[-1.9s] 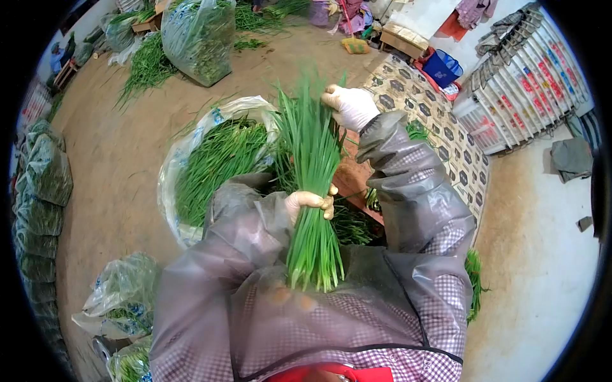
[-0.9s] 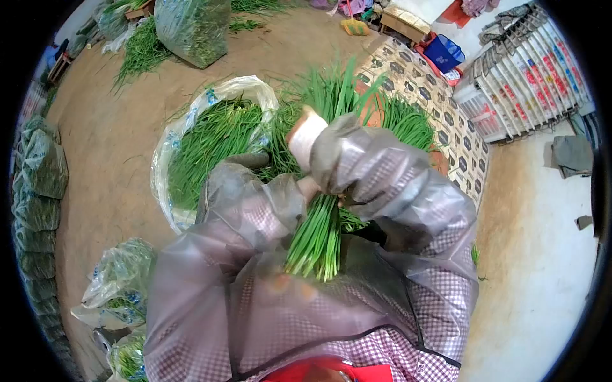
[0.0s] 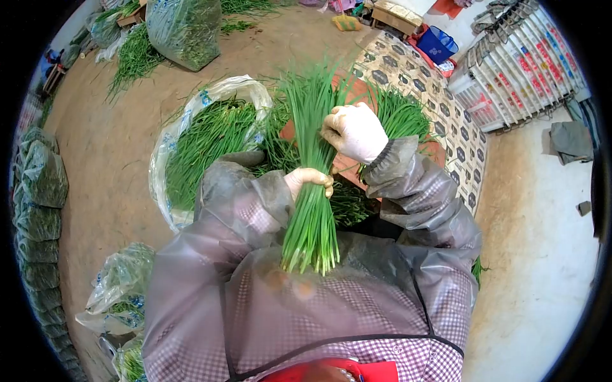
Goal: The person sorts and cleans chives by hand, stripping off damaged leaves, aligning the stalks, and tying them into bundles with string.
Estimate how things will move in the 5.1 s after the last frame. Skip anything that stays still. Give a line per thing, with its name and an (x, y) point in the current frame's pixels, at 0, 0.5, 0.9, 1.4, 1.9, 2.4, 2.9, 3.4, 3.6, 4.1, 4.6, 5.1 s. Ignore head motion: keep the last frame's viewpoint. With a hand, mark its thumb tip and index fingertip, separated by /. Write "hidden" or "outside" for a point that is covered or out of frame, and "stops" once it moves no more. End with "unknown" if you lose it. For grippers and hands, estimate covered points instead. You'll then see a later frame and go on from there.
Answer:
bunch of green chives: (313, 172) (308, 171) (260, 134) (257, 124) (226, 109) (232, 108) (202, 109) (217, 120) (218, 126) (227, 126) (225, 125) (233, 125)
left hand: (323, 177)/(324, 184) (315, 170)/(326, 160) (250, 112)/(264, 98) (250, 104)/(259, 92) (209, 89)/(213, 77) (212, 88)/(219, 74) (177, 97)/(182, 80) (192, 107)/(198, 87) (193, 109)/(201, 88) (205, 108)/(213, 90) stops
right hand: (327, 135)/(328, 128) (333, 89)/(338, 80) (314, 208)/(310, 210) (303, 190)/(292, 168) (329, 203)/(324, 195) (274, 172)/(288, 169) (324, 221)/(336, 216) (286, 213)/(290, 222) (308, 184)/(305, 178) (290, 170)/(289, 174) (292, 194)/(286, 205) (281, 184)/(275, 199)

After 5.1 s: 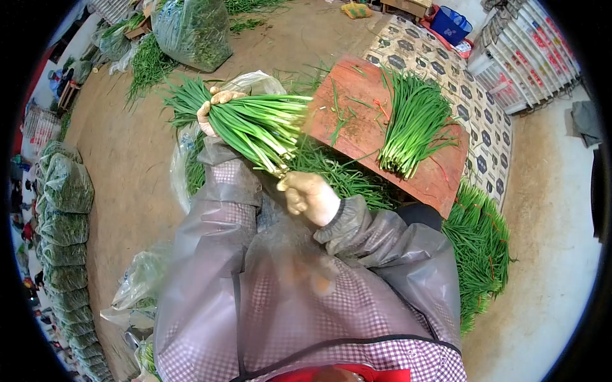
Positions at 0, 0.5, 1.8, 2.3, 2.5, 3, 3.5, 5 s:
bunch of green chives: (239, 119) (238, 124) (350, 135) (459, 123) (454, 127) (423, 121) (424, 125) (433, 130)
red plastic string: (382, 108) (382, 108) (382, 108) (382, 108) (382, 108) (382, 108) (462, 144) (427, 183)
left hand: (207, 104)/(212, 90) (207, 107)/(215, 91) (351, 122)/(364, 120) (482, 111)/(470, 106) (427, 102)/(414, 99) (423, 154)/(398, 120) (416, 160)/(393, 120) (421, 161)/(411, 127)
right hand: (289, 174)/(283, 189) (326, 146)/(318, 160) (371, 138)/(362, 122) (477, 117)/(458, 102) (466, 115)/(453, 108) (420, 116)/(423, 114) (474, 132)/(473, 133) (436, 172)/(429, 166)

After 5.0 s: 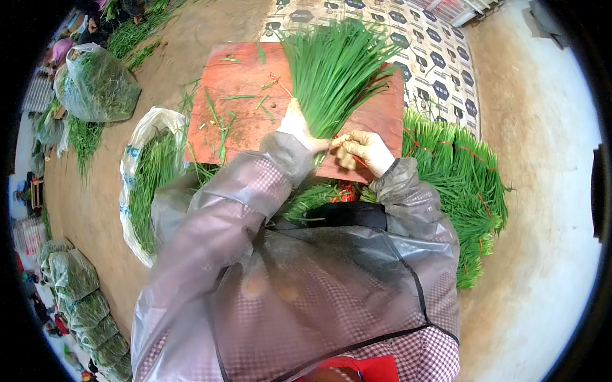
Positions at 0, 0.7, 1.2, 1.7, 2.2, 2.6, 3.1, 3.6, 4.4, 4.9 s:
bunch of green chives: (330, 91) (331, 86) (333, 82) (324, 78) (319, 77) (320, 79) (317, 79) (277, 97) stops
red plastic string: (352, 156) (345, 150) (305, 132) (291, 104) (279, 81) (284, 87) (281, 111) (272, 120) (258, 136) (259, 136)
left hand: (326, 138)/(297, 101) (324, 140)/(290, 100) (326, 131)/(300, 102) (307, 123)/(299, 104) (267, 77)/(270, 72) (282, 83)/(276, 82) (271, 112)/(271, 108) (256, 142)/(258, 135) (255, 142)/(250, 134) (251, 137)/(255, 135)
right hand: (346, 148)/(336, 143) (357, 162)/(353, 171) (307, 131)/(308, 126) (293, 111)/(288, 101) (292, 108)/(292, 103) (294, 109)/(295, 104) (293, 109)/(292, 103) (259, 128)/(256, 120) (257, 140)/(254, 133) (258, 137)/(258, 133)

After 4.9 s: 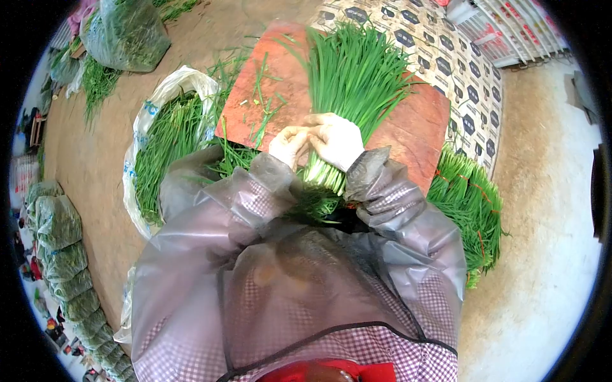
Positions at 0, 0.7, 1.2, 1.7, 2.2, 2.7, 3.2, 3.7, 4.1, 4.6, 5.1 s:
bunch of green chives: (346, 100) (354, 105) (381, 112) (382, 119) (380, 109) (381, 127) (378, 149) (386, 160) (386, 156) (389, 157) (424, 164)
red plastic string: (308, 132) (313, 129) (313, 113) (324, 103) (311, 94) (310, 117) (309, 139) (311, 144) (311, 144) (311, 144) (317, 164)
left hand: (302, 132)/(304, 129) (314, 131)/(306, 119) (325, 172)/(336, 125) (322, 141)/(309, 89) (308, 138)/(309, 103) (304, 138)/(302, 113) (307, 143)/(315, 107) (308, 155)/(322, 109) (308, 153)/(321, 107) (307, 154)/(320, 108) (306, 155)/(326, 114)
right hand: (314, 136)/(313, 131) (320, 135)/(317, 133) (323, 121)/(316, 118) (335, 97)/(327, 101) (318, 87)/(309, 91) (316, 88)/(307, 90) (274, 184)/(273, 182) (401, 180)/(393, 177) (403, 172)/(410, 174) (503, 157)/(498, 152) (350, 157)/(345, 126)

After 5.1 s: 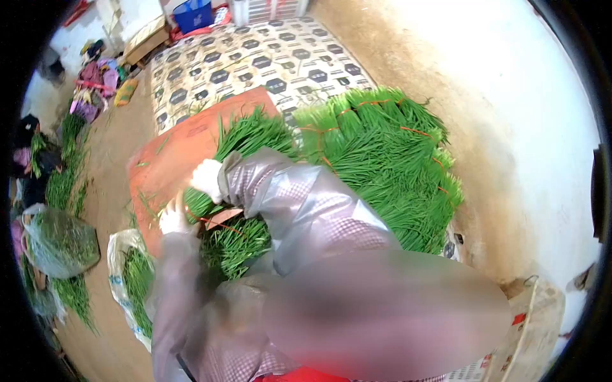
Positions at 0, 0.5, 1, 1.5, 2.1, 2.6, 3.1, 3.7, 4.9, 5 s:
bunch of green chives: (239, 153) (382, 98) (421, 158) (350, 132) (346, 146) (346, 146) (346, 146) (346, 146) hidden hidden
red plastic string: (208, 221) (339, 83) (397, 159) (326, 146) (317, 160) (317, 160) (317, 160) hidden hidden hidden
red plastic string strands: hidden hidden hidden hidden hidden hidden (305, 229) (291, 168) (201, 167) (198, 164)
left hand: (196, 222)/(179, 190) (176, 210)/(146, 187) (165, 232)/(142, 210) (158, 249)/(136, 230) (162, 258)/(142, 241) (161, 281)/(142, 263) (166, 284)/(151, 266) (170, 282)/(155, 267) (201, 223)/(190, 204) (202, 219)/(189, 200)
right hand: (216, 197)/(195, 184) (366, 95)/(359, 60) (419, 165)/(411, 141) (348, 146)/(334, 126) (310, 184)/(311, 179) (297, 239)/(302, 241) (301, 230)/(306, 231) (301, 158)/(287, 157) (208, 162)/(205, 163) (207, 160)/(204, 160)

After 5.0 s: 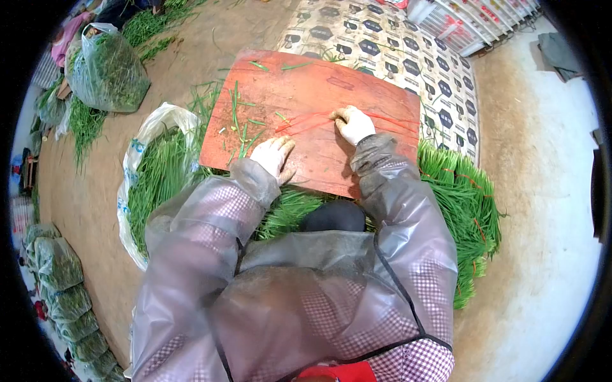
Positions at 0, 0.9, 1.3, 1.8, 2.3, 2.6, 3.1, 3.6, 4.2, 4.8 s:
red plastic string strands: (325, 117) (322, 107) (341, 104) (343, 112) (337, 105) stops
red plastic string: (320, 124) (333, 153) (341, 161) (342, 163) (345, 158) (321, 150) stops
left hand: (292, 172)/(292, 143) (313, 171)/(320, 150) (315, 185)/(322, 158) (304, 140)/(302, 118) (316, 187)/(318, 152) (272, 170)/(274, 131) (141, 211)/(141, 205) (176, 180)/(158, 168) (177, 178)/(164, 170) (157, 171)/(153, 169)
right hand: (338, 122)/(334, 119) (329, 119)/(325, 114) (366, 163)/(361, 154) (374, 137)/(374, 131) (373, 166)/(375, 163) (359, 159)/(359, 135) (175, 192)/(167, 186) (195, 191)/(182, 180) (165, 164)/(174, 147) (176, 142)/(191, 127)

